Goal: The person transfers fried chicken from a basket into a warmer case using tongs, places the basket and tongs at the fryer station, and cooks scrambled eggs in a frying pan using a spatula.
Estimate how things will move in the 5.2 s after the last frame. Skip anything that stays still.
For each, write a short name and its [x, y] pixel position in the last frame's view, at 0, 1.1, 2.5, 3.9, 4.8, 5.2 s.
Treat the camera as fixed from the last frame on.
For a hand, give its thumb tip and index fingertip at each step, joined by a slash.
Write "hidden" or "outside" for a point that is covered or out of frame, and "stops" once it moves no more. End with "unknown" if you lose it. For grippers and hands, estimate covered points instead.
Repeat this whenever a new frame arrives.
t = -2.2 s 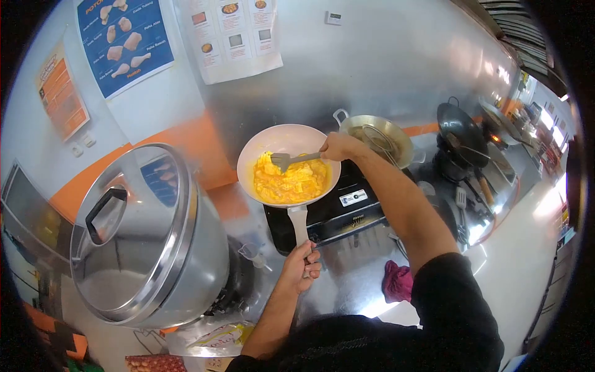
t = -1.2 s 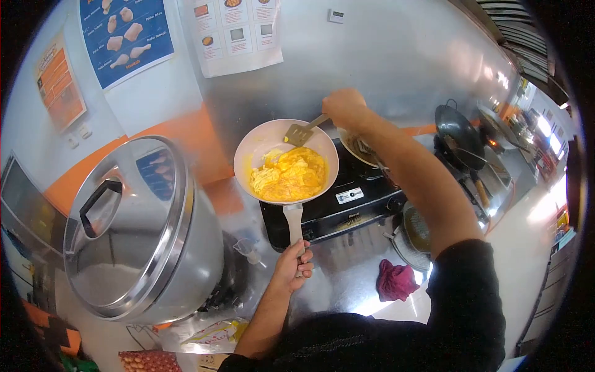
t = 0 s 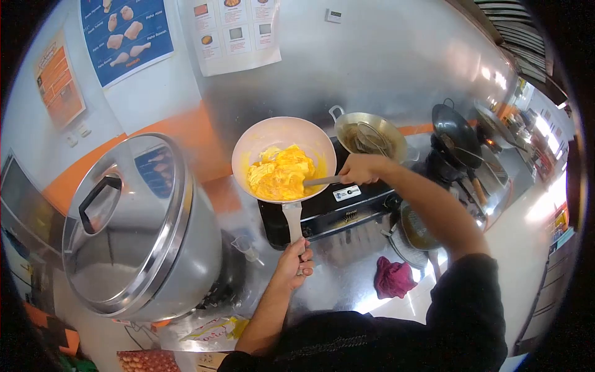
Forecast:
gray slotted spatula: [321, 180] [324, 152] [295, 161] [276, 168] [334, 151] [328, 149]
right hand: [344, 182]/[346, 184] [351, 159]/[338, 169] [315, 155]/[321, 153] [303, 180]/[307, 188] [361, 155]/[364, 155] [343, 148]/[346, 143]

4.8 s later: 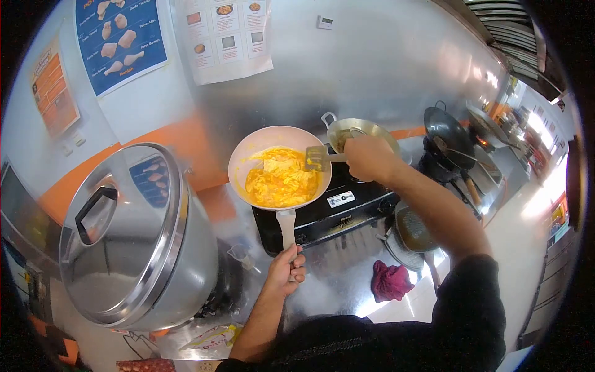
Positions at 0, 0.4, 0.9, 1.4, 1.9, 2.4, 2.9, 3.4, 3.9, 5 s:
gray slotted spatula: [327, 158] [321, 157] [294, 154] [276, 166] [318, 142] [328, 169] [306, 184] [302, 161] [320, 154] [322, 147]
right hand: [354, 162]/[357, 162] [336, 155]/[338, 150] [321, 146]/[319, 144] [321, 161]/[307, 156] [347, 129]/[347, 127] [357, 155]/[351, 153] [329, 183]/[327, 176] [332, 163]/[332, 172] [358, 160]/[348, 154] [352, 135]/[351, 135]

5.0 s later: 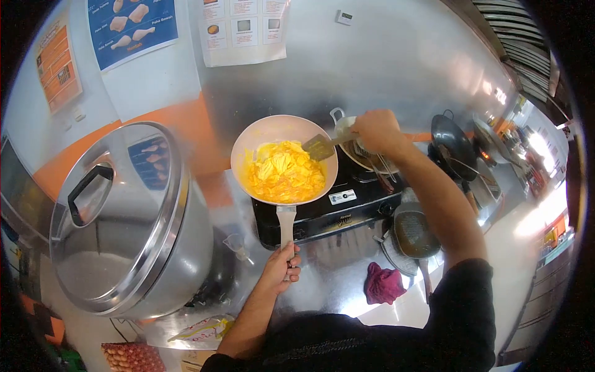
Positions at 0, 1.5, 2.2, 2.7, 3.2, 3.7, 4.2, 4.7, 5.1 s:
gray slotted spatula: [332, 142] [297, 184] [318, 164] [305, 184] [337, 155] [335, 161] [300, 159] [284, 165] [321, 140]
yellow scrambled eggs: [285, 172] [282, 171] [283, 172] [285, 171] [284, 172] [282, 171] [275, 177] [277, 183] [286, 183]
right hand: [364, 134]/[362, 133] [316, 192]/[314, 185] [344, 176]/[344, 182] [339, 202]/[336, 198] [369, 162]/[365, 156] [360, 156]/[363, 152] [327, 164]/[321, 157] [332, 165]/[327, 159] [355, 140]/[354, 136]

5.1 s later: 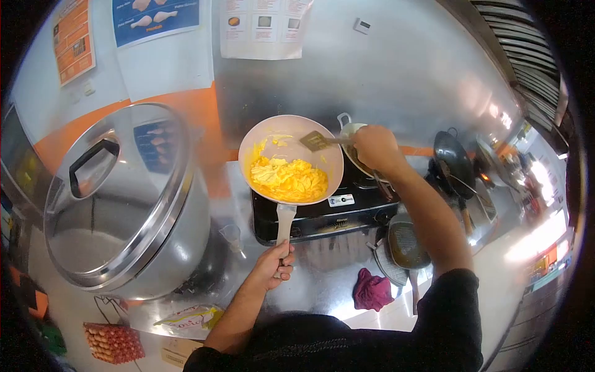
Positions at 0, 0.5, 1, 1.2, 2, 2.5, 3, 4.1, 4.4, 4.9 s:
gray slotted spatula: [328, 141] [341, 169] [308, 187] [298, 178] [336, 157] [342, 156] [339, 161] [330, 178] [299, 187] [290, 155]
yellow scrambled eggs: [289, 179] [285, 178] [277, 171] [278, 170] [287, 168] stops
right hand: [361, 145]/[360, 141] [363, 159]/[369, 156] [330, 197]/[329, 190] [327, 192]/[325, 192] [366, 173]/[358, 180] [369, 166]/[358, 175] [369, 174]/[355, 183] [362, 164]/[357, 165] [339, 185]/[335, 188] [313, 172]/[311, 171]

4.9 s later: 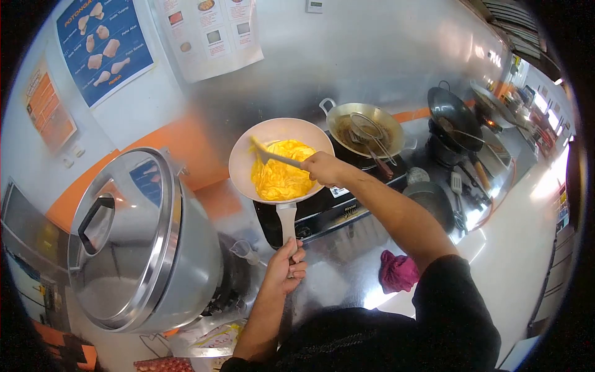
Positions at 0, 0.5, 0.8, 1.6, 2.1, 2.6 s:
gray slotted spatula: [279, 158] [299, 147] [308, 163] [315, 163] [315, 163] hidden
left hand: [290, 239]/[299, 245] [288, 228]/[298, 232] [290, 229]/[304, 231] [345, 294]/[356, 297] [479, 288]/[477, 298] [526, 260]/[523, 268]
right hand: [302, 170]/[301, 168] [331, 166]/[328, 162] [335, 177]/[331, 164] [384, 284]/[386, 280] [488, 283]/[489, 280] [527, 274]/[526, 277]

